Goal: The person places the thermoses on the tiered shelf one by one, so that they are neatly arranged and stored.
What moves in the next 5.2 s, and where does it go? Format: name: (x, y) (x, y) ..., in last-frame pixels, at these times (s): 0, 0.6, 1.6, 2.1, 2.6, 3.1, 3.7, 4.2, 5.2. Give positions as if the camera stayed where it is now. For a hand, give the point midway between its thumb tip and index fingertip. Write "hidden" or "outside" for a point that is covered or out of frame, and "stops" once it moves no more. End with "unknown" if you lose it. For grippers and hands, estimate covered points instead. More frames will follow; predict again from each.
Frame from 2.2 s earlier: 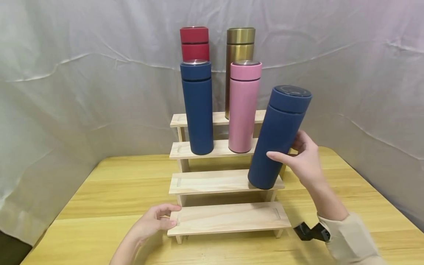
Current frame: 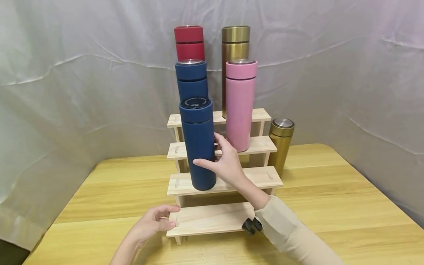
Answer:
gold thermos: (280, 146) (280, 146) (280, 146) (280, 146) (280, 146) (280, 146) (281, 145) (287, 147) (305, 138)
right hand: (203, 147) (218, 148) (276, 146) (293, 144) (292, 144) (285, 147) (282, 148) (286, 147) (303, 138)

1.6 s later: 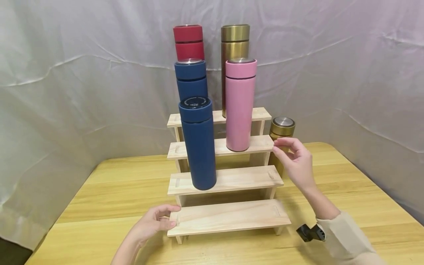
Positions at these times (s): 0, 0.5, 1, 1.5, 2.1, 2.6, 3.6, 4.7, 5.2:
gold thermos: (280, 141) (280, 141) (280, 141) (280, 141) (281, 144) (287, 147) (305, 138) (261, 141) (247, 143)
right hand: (277, 145) (293, 143) (292, 143) (285, 146) (283, 147) (287, 146) (304, 137) (263, 139) (248, 140)

